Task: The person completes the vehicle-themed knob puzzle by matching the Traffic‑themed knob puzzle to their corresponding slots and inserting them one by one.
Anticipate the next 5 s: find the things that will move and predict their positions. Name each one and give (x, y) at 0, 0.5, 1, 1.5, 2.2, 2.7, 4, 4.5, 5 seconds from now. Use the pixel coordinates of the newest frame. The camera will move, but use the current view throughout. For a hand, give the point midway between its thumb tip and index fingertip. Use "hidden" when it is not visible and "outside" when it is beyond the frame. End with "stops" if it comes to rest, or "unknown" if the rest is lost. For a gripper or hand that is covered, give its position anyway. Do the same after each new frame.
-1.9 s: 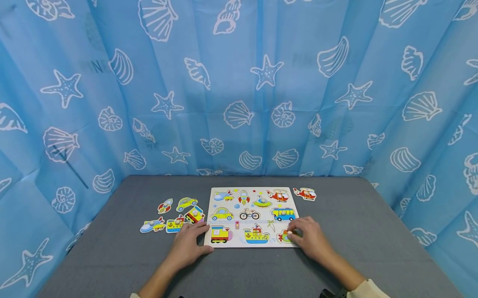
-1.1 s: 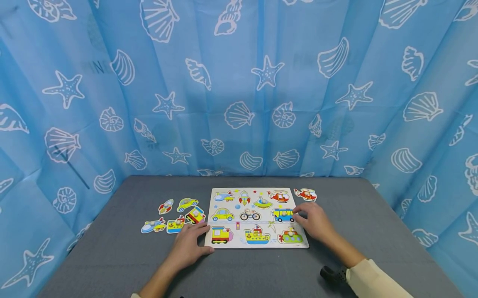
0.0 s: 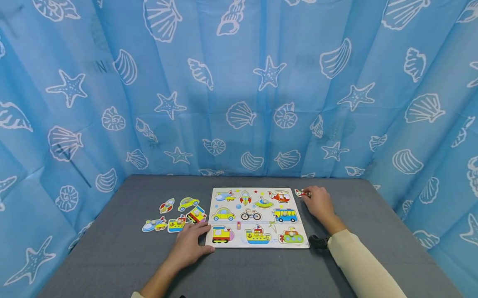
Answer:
red helicopter puzzle piece: (305, 194) (306, 194) (306, 194) (306, 194) (291, 192) (283, 196) stops
right hand: (308, 194) (311, 194) (312, 194) (312, 193) (297, 192) (288, 195) (284, 196) (285, 194) (290, 195)

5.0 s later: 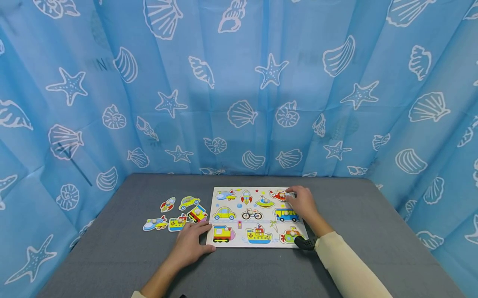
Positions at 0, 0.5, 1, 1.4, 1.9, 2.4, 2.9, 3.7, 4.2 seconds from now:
left hand: (219, 237) (219, 237) (219, 237) (219, 237) (216, 237) (210, 223) (203, 213) stops
right hand: (291, 194) (301, 201) (304, 207) (303, 209) (303, 208) (304, 209) (303, 209) (304, 212) unknown

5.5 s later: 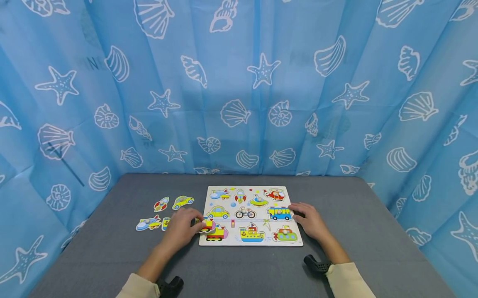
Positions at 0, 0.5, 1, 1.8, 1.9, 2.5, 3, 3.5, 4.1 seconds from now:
yellow and red train puzzle piece: (205, 226) (213, 231) stops
left hand: (210, 224) (216, 229) (220, 231) (221, 232) (221, 232) (221, 233) (221, 233) (214, 229) (196, 227)

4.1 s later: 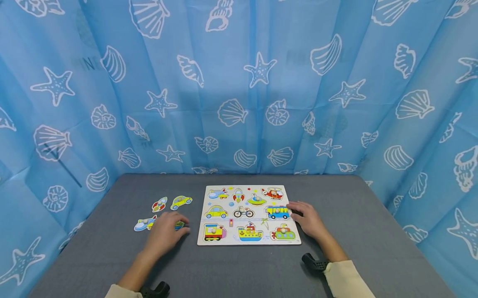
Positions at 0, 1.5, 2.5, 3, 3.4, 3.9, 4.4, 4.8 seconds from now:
yellow and blue ship puzzle piece: (177, 224) (173, 223) (174, 223) (178, 224) (185, 227) (196, 232) (207, 233) (218, 236)
left hand: (194, 227) (177, 220) (177, 221) (181, 221) (189, 224) (200, 229) (211, 230) (223, 233)

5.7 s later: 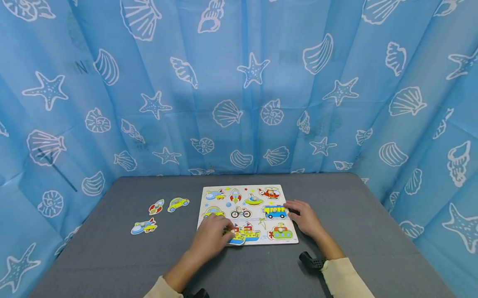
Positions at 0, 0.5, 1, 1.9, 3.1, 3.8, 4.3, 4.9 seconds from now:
yellow and blue ship puzzle piece: (235, 237) (247, 235) stops
left hand: (238, 233) (249, 230) (253, 229) (251, 228) (212, 213) (199, 207) (191, 204) (183, 201)

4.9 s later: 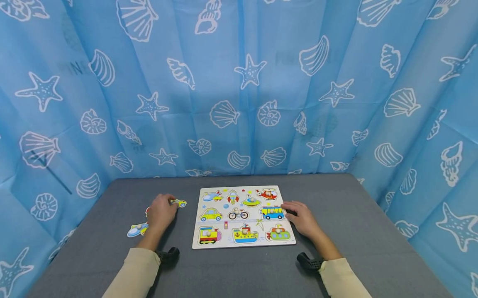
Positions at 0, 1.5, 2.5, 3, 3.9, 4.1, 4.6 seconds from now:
yellow car puzzle piece: (176, 204) (180, 204) (199, 209) (210, 214) stops
left hand: (180, 202) (181, 203) (203, 206) (213, 211) stops

